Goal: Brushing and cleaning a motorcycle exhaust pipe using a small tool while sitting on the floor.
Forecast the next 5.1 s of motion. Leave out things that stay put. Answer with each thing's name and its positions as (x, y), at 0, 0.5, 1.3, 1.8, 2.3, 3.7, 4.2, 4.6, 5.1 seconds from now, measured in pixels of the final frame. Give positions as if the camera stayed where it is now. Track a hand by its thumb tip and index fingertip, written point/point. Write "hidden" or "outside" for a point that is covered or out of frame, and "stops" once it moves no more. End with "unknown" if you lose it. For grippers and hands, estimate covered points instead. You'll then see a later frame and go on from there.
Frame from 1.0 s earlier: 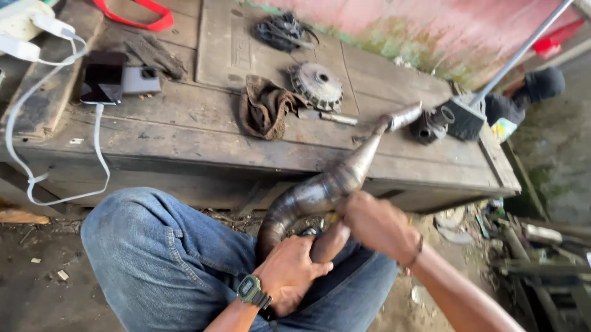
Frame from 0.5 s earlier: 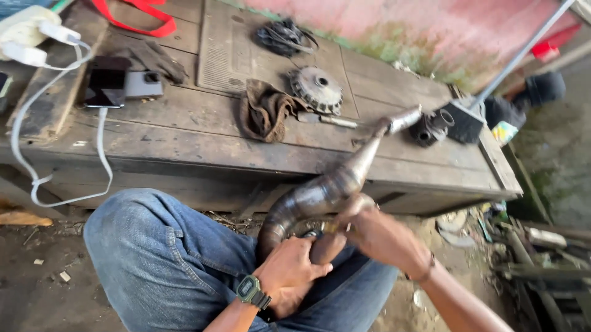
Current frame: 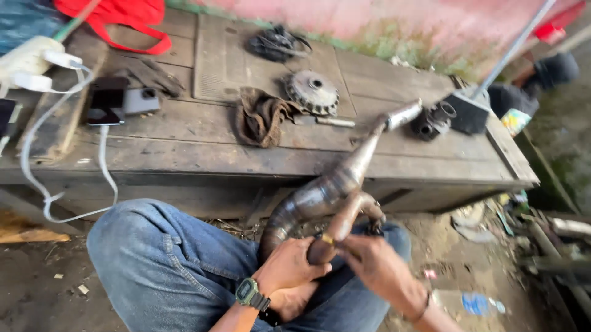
metal motorcycle exhaust pipe: (325, 191) (338, 191) (352, 193) (348, 195) (341, 197) (344, 189) (350, 190) (346, 192) (343, 194)
small yellow brush: (331, 241) (336, 248) (345, 239) (349, 228) (347, 232) (356, 227) (349, 238) (337, 239) (347, 219)
left hand: (330, 269)/(315, 255) (329, 271)/(320, 256) (336, 273)/(326, 259) (339, 272)/(321, 251) (335, 269)/(323, 246) (322, 260)/(306, 237) (330, 264)/(319, 253) (331, 267)/(324, 250) (333, 268)/(323, 252)
right hand: (337, 253)/(333, 251) (344, 262)/(337, 257) (353, 254)/(352, 259) (353, 239)/(352, 240) (356, 249)/(354, 249) (360, 236)/(365, 249) (362, 255)/(349, 249) (351, 257)/(342, 251) (361, 235)/(353, 235)

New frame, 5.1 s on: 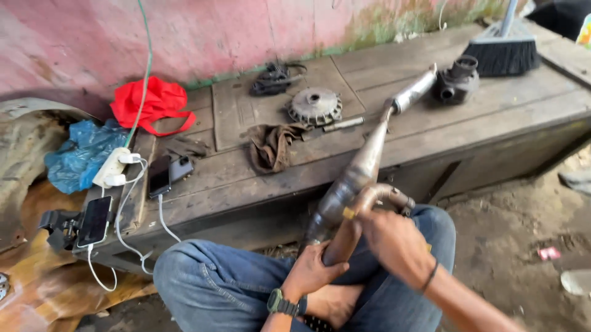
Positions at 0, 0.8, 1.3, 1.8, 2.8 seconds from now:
left hand: (348, 265)/(342, 251) (349, 266)/(345, 244) (349, 264)/(342, 250) (349, 266)/(344, 252) (352, 262)/(344, 238)
right hand: (369, 226)/(364, 228) (357, 219)/(354, 212) (368, 216)/(364, 212) (370, 226)/(365, 224) (339, 217)/(340, 225)

